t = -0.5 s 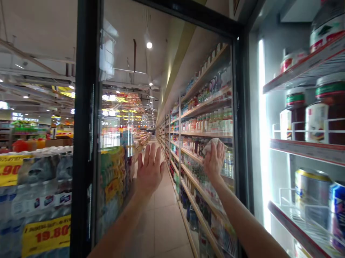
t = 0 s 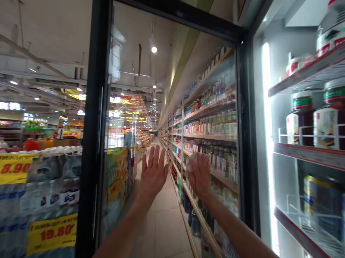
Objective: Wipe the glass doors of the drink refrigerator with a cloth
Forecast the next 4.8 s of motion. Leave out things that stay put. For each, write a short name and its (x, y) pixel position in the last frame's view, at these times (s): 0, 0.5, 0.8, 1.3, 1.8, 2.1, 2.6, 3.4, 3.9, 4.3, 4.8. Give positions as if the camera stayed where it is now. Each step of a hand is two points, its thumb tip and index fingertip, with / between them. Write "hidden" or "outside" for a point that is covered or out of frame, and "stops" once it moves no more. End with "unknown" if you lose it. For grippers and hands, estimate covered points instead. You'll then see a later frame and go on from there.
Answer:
white cleaning cloth: (196, 164) (188, 172) (181, 175) (222, 167) (206, 165) (213, 161) (195, 165) (195, 155) (204, 151) (202, 143) (211, 119)
left hand: (167, 164)/(165, 149) (162, 177)/(163, 163) (162, 177)/(163, 163) (161, 177)/(163, 163) (162, 177)/(163, 163) (163, 177)/(163, 163) (163, 177)/(163, 163) (163, 177)/(163, 163) stops
right hand: (197, 169)/(196, 157) (188, 177)/(184, 166) (185, 179)/(181, 168) (212, 173)/(214, 161) (198, 176)/(197, 163) (200, 171)/(201, 159) (198, 167)/(196, 156) (188, 166)/(185, 154) (206, 155)/(205, 143) (202, 147)/(200, 136) (199, 126)/(200, 115)

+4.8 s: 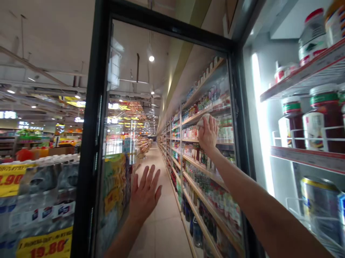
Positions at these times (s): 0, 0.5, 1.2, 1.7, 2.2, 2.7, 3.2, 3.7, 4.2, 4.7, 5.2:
white cleaning cloth: (206, 124) (168, 129) (157, 135) (154, 168) (181, 175) (175, 180) (190, 173) (204, 171) (200, 172) (213, 165) (213, 162)
left hand: (158, 184)/(159, 170) (147, 184)/(148, 170) (127, 178)/(124, 164) (129, 186)/(126, 171) (133, 189)/(126, 174) (132, 189)/(125, 175) (152, 194)/(149, 179) (151, 193)/(148, 179) (150, 194)/(149, 180) (150, 193)/(148, 179) (171, 188)/(170, 173)
right hand: (195, 131)/(196, 121) (163, 140)/(160, 128) (147, 153)/(143, 140) (150, 179)/(144, 169) (175, 184)/(173, 172) (173, 187)/(171, 173) (184, 181)/(184, 167) (193, 180)/(196, 166) (197, 178)/(199, 165) (204, 174)/(208, 162) (203, 171)/(208, 159)

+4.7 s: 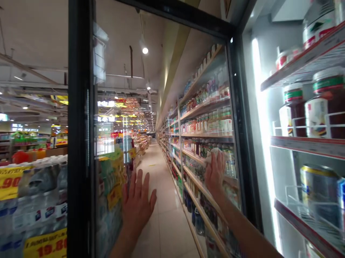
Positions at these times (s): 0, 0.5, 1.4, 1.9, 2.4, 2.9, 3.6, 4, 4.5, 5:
white cleaning cloth: (215, 158) (215, 156) (198, 170) (220, 155) (205, 158) (214, 151) (193, 145) (189, 146) (201, 131) (181, 154)
left hand: (152, 189)/(149, 175) (173, 183)/(171, 168) stops
right hand: (206, 168)/(209, 155) (205, 165)/(209, 152) (199, 173)/(197, 161) (210, 165)/(213, 153) (202, 166)/(201, 154) (210, 156)/(210, 144) (192, 149)/(187, 137) (186, 151)/(183, 139) (191, 142)/(190, 129) (180, 160)/(175, 147)

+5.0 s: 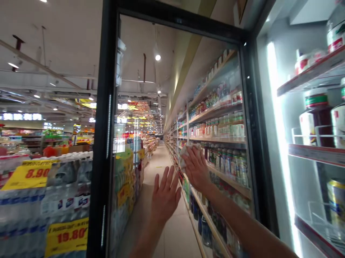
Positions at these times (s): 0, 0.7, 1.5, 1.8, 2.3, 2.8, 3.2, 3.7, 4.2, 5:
white cleaning cloth: (190, 156) (191, 155) (180, 164) (168, 155) (176, 161) (144, 149) (154, 150) (140, 159) (139, 165) (152, 160)
left hand: (180, 186)/(180, 172) (187, 165)/(189, 151) (179, 171)/(182, 157) (175, 167)/(175, 152) (178, 172)/(181, 157) (165, 162)/(160, 147) (168, 163)/(167, 148) (154, 168)/(152, 153) (156, 180)/(153, 164) (160, 168)/(160, 152)
right hand: (189, 162)/(185, 150) (206, 167)/(211, 151) (193, 161)/(194, 146) (194, 161)/(194, 146) (194, 160)/(193, 146) stops

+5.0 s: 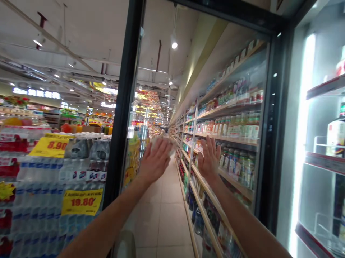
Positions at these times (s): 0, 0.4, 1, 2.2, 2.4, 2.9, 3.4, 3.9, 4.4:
white cleaning cloth: (162, 146) (153, 128) (184, 137) (177, 126) (162, 120) (177, 127) (161, 109) (177, 119) (230, 114)
left hand: (168, 155)/(171, 140) (168, 142)/(165, 128) (185, 145)/(192, 134) (179, 137)/(181, 124) (177, 136)/(175, 120) (180, 136)/(180, 121) (177, 123)/(174, 109) (166, 127)/(166, 111) (168, 127)/(166, 113)
right hand: (200, 152)/(201, 139) (200, 152)/(201, 139) (200, 152)/(201, 139) (205, 133)/(208, 120) (205, 133)/(207, 121) (204, 133)/(205, 120) (208, 135)/(209, 122) (169, 127)/(168, 113) (213, 118)/(219, 107)

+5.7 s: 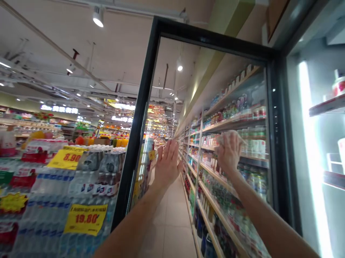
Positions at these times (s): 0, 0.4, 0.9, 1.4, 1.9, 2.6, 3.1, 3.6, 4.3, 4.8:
white cleaning cloth: (230, 141) (220, 148) (217, 162) (215, 169) (241, 169) (226, 174) (246, 173) (214, 178) (235, 179) (226, 191)
left hand: (182, 159)/(179, 143) (182, 171)/(179, 154) (182, 171)/(178, 155) (181, 168)/(177, 153) (182, 168)/(178, 154) (181, 169)/(179, 153) (180, 178)/(178, 162) stops
right hand: (219, 148)/(222, 136) (207, 155)/(211, 143) (209, 169)/(213, 156) (209, 177)/(209, 163) (222, 175)/(228, 162) (216, 183)/(217, 170) (228, 179)/(235, 166) (214, 186)/(213, 173) (227, 186)/(229, 173) (223, 197)/(220, 184)

